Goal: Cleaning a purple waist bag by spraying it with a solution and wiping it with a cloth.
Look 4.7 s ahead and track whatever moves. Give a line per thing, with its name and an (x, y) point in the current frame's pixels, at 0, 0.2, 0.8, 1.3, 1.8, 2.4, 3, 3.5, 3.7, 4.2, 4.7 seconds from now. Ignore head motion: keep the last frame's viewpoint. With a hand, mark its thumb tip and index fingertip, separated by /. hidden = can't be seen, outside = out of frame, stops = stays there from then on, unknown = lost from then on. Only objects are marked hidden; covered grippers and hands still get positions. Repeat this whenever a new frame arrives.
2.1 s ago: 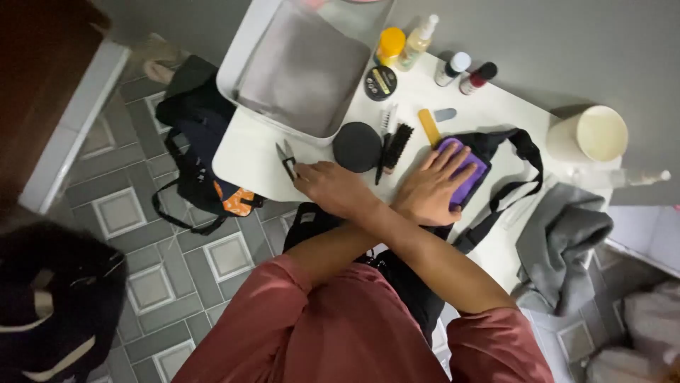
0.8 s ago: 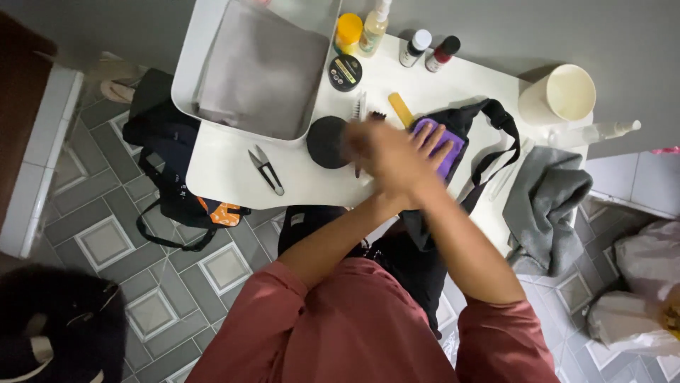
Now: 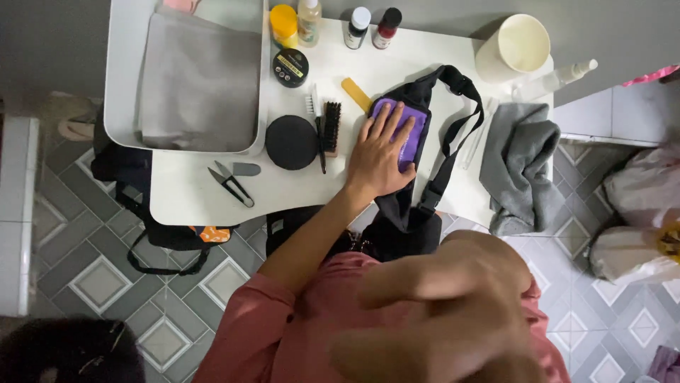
purple and black waist bag: (404, 136) (404, 136) (404, 136) (404, 136) (404, 136) (418, 129) (411, 133) stops
clear spray bottle with white nozzle: (550, 82) (550, 82) (560, 78) (439, 166) (582, 179) (454, 200) (463, 220) (463, 225) (459, 225) (469, 224) (464, 223)
left hand: (412, 166)/(414, 117) (412, 167)/(413, 118) (415, 166)/(419, 117) (410, 170)/(413, 125) (412, 170)/(416, 121) (417, 147)/(415, 126) (361, 93)/(365, 99) (290, 49)/(295, 59) (300, 67)/(307, 67) (407, 362)/(423, 367) (425, 219)/(412, 201)

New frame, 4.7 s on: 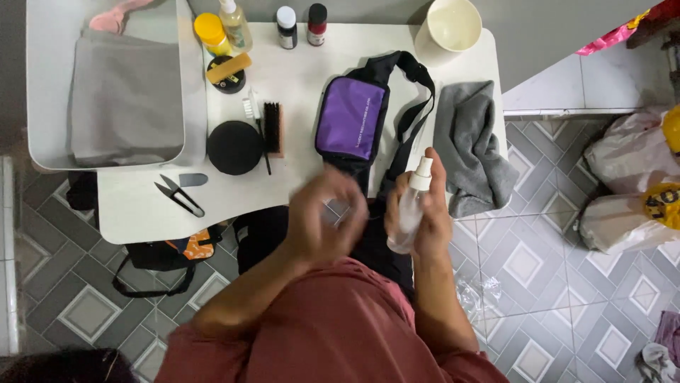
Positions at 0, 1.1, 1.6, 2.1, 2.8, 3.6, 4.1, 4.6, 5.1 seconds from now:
purple and black waist bag: (351, 121) (351, 123) (352, 123) (350, 122) (347, 123) (341, 123) (343, 137) (346, 137) (355, 122)
clear spray bottle with white nozzle: (409, 206) (381, 158) (399, 126) (378, 144) (383, 108) (360, 100) (293, 45) (304, 51) (300, 58)
left hand: (357, 205)/(344, 189) (366, 165)/(316, 125) (368, 167)/(315, 127) (367, 167)/(313, 128) (367, 166)/(304, 128) (368, 167)/(309, 129) (366, 167)/(322, 127) stops
right hand: (424, 199)/(430, 149) (383, 160)/(385, 116) (389, 145)/(388, 103) (375, 164)/(362, 126) (379, 130)/(370, 88) (353, 121)/(359, 65) (281, 57)/(282, 21) (290, 67)/(292, 28) (361, 195)/(364, 182)

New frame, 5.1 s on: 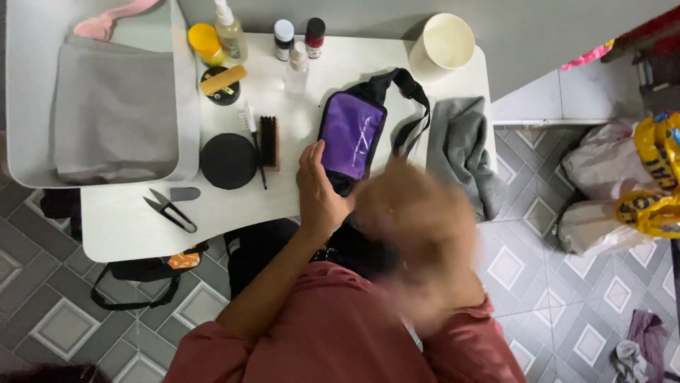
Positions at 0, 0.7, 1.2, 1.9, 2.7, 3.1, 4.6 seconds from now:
clear toothbrush: hidden hidden hidden (418, 135) (458, 72) (457, 54) (352, 159)
left hand: (365, 179)/(323, 144) (364, 182)/(323, 145) (348, 180)/(310, 139) (350, 179)/(310, 139) (350, 174)/(314, 141) (350, 173)/(312, 142) (355, 179)/(309, 136)
right hand: (374, 225)/(379, 214) (435, 185)/(433, 172) (418, 147)/(424, 142) (411, 148)/(417, 148) (475, 93)/(466, 80) (473, 69)/(463, 56) (377, 168)/(366, 162)

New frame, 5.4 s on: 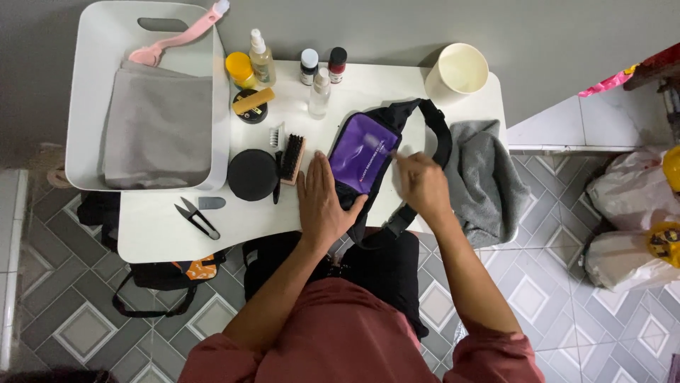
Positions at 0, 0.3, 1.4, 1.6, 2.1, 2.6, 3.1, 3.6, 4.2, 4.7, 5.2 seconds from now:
clear toothbrush: (385, 149) (371, 164) (374, 142) (355, 167) (360, 156) (382, 133) (372, 159) (364, 178) (363, 179) (379, 183) (391, 175)
left hand: (367, 198)/(324, 154) (367, 198)/(323, 155) (367, 197)/(323, 156) (367, 198)/(323, 156) (367, 198)/(323, 156) (367, 198)/(323, 155) (366, 198)/(324, 155) (366, 198)/(324, 156) (367, 199)/(324, 155) (363, 200)/(344, 177) (360, 199)/(343, 178)
right hand: (399, 171)/(389, 166) (387, 177)/(375, 170) (390, 162)/(375, 154) (380, 167)/(364, 160) (381, 164)/(366, 156) (398, 159)/(384, 147) (391, 172)/(379, 163) (387, 183)/(375, 175) (383, 190)/(373, 187) (397, 192)/(389, 194) (408, 193)/(397, 191)

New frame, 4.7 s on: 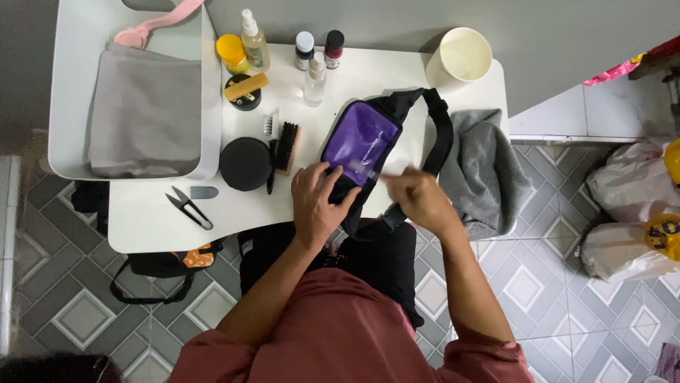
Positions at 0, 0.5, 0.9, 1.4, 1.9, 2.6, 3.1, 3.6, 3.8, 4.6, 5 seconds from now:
clear toothbrush: (376, 174) (389, 166) (436, 116) (469, 70) (460, 94) (375, 187) (391, 171) (386, 177) (381, 181) (410, 144) (389, 158)
right hand: (394, 184)/(386, 186) (406, 185)/(394, 182) (453, 139)/(445, 131) (488, 85)/(476, 77) (466, 115)/(458, 108) (394, 204)/(382, 194) (408, 190)/(400, 186) (407, 190)/(396, 184) (404, 183)/(395, 182) (426, 164)/(416, 160) (408, 164)/(400, 163)

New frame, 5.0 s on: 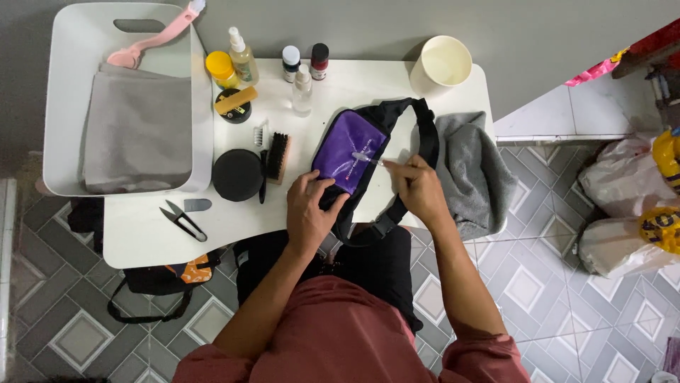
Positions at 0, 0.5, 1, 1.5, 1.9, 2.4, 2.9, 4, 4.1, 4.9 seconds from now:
clear toothbrush: (376, 162) (382, 149) (394, 145) (395, 150) (394, 150) (391, 138) (384, 136) (365, 140) (373, 129) (369, 129)
right hand: (395, 167)/(387, 166) (398, 162)/(388, 157) (411, 165)/(398, 155) (417, 165)/(403, 157) (413, 166)/(402, 155) (407, 157)/(395, 146) (399, 156)/(387, 146) (384, 152)/(371, 144) (388, 150)/(378, 140) (382, 152)/(372, 140)

